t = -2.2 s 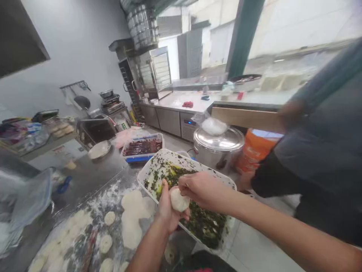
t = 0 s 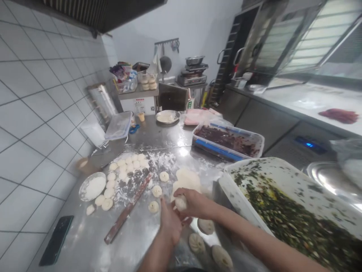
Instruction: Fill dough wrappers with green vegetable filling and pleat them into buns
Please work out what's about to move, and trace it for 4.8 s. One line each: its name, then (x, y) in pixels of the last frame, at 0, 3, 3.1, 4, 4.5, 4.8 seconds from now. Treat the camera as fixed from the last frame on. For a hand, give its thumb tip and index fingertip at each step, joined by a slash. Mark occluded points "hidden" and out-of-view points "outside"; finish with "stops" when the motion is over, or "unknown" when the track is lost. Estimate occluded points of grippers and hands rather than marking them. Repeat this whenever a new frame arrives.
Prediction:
pleated dough bun: (180, 202) (170, 169) stops
round dough wrapper: hidden (188, 210) (187, 210) (192, 194) (223, 197) (276, 215)
right hand: (185, 211)/(177, 196) outside unknown

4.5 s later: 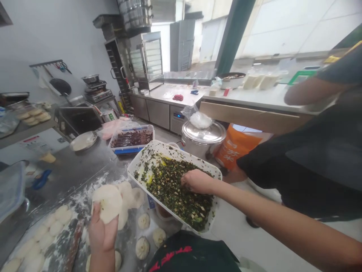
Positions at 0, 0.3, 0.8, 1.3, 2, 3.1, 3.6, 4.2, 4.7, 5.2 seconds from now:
round dough wrapper: (107, 203) (134, 189) (160, 185) (152, 182) (155, 183) (169, 181) (170, 183) (159, 178) (167, 179) (168, 186)
metal filling spatula: hidden (186, 192) (189, 177) (181, 176) (192, 187) (175, 186) (180, 183) (190, 176) (179, 182) (208, 179)
left hand: (97, 203)/(103, 190) (133, 187)/(132, 177) (156, 178)/(160, 171) (144, 177)/(148, 170) (147, 177)/(150, 171) (159, 174)/(165, 169) (160, 173)/(164, 167) (150, 172)/(152, 165) (156, 172)/(159, 165) (161, 176)/(164, 170)
right hand: (190, 185)/(186, 187) (189, 191)/(186, 194) (191, 177)/(187, 180) (196, 178)/(184, 178) (195, 188)/(189, 190) (200, 196)/(178, 186) (200, 190)/(179, 183) (203, 180)/(192, 176) (194, 185)/(188, 187) (214, 175)/(209, 179)

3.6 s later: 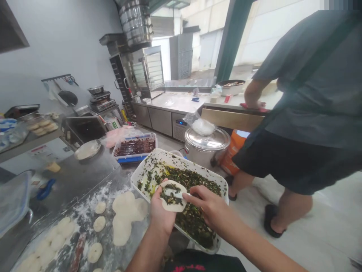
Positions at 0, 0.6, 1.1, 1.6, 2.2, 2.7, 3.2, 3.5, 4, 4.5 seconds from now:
round dough wrapper: (173, 196) (162, 190) (170, 191) (172, 199) (177, 202) (179, 204) (184, 211) (185, 212) (185, 214) (179, 205)
metal filling spatula: (183, 196) (194, 190) (183, 197) (212, 192) hidden hidden (228, 196) stops
left hand: (163, 184)/(167, 178) (153, 184)/(154, 176) (159, 184)/(161, 177) (164, 188)/(167, 181) (167, 189)/(172, 182) (170, 190)/(177, 186) (181, 196)/(183, 191) (185, 200)/(184, 194) (186, 207)/(186, 196) (180, 195)/(179, 188)
right hand: (205, 204)/(183, 196) (207, 193)/(196, 189) (198, 199)/(192, 201) (218, 188)/(214, 191) (200, 187)/(194, 182) (193, 187)/(188, 190) (184, 193)/(182, 190) (182, 194)/(184, 196) (181, 199)/(176, 194) (181, 192)/(183, 195)

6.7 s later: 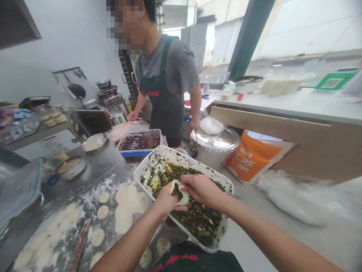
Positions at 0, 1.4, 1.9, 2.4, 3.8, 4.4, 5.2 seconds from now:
left hand: (183, 196)/(183, 185) (179, 197)/(183, 186) (177, 187)/(180, 181) (181, 187)/(184, 180) (168, 176)/(183, 185) (167, 177)/(183, 187) (164, 180)/(180, 190)
right hand: (185, 187)/(185, 188) (184, 188)/(185, 190) (182, 185)/(183, 187) (184, 185)/(184, 185) (185, 189)/(186, 193) (186, 193)/(180, 190) (185, 192)/(187, 197)

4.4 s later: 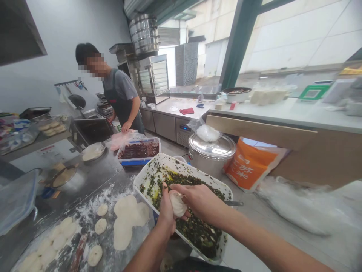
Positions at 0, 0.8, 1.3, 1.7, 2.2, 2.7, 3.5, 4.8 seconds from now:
round dough wrapper: (178, 204) (176, 205) (176, 206) (174, 204) (174, 203) (175, 202) (178, 208) (170, 216)
left hand: (167, 185)/(182, 194) (164, 188)/(180, 197) (162, 187)/(180, 198) (162, 187)/(179, 191) (161, 185)/(179, 195) (163, 185)/(182, 197) (166, 186)/(185, 203) (153, 195)/(174, 206)
right hand: (185, 200)/(179, 197) (185, 199)/(186, 204) (185, 199)/(188, 207) (185, 194)/(185, 200) (185, 193)/(183, 196) (185, 193)/(182, 197) (186, 203)/(188, 208) (176, 207)/(175, 211)

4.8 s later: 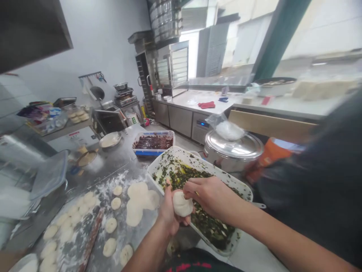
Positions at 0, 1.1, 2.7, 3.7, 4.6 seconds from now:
round dough wrapper: (183, 203) (130, 229) (107, 194) stops
round dough wrapper: (134, 217) (134, 217) (134, 217) (128, 212) (155, 202)
left hand: (167, 182)/(188, 195) (105, 222)/(126, 224) (88, 221)/(98, 215) (93, 229)/(106, 223) (154, 206)/(151, 193)
right hand: (191, 194)/(189, 198) (120, 227)/(120, 233) (117, 185)/(117, 183) (117, 219)/(115, 217) (213, 202)/(212, 197)

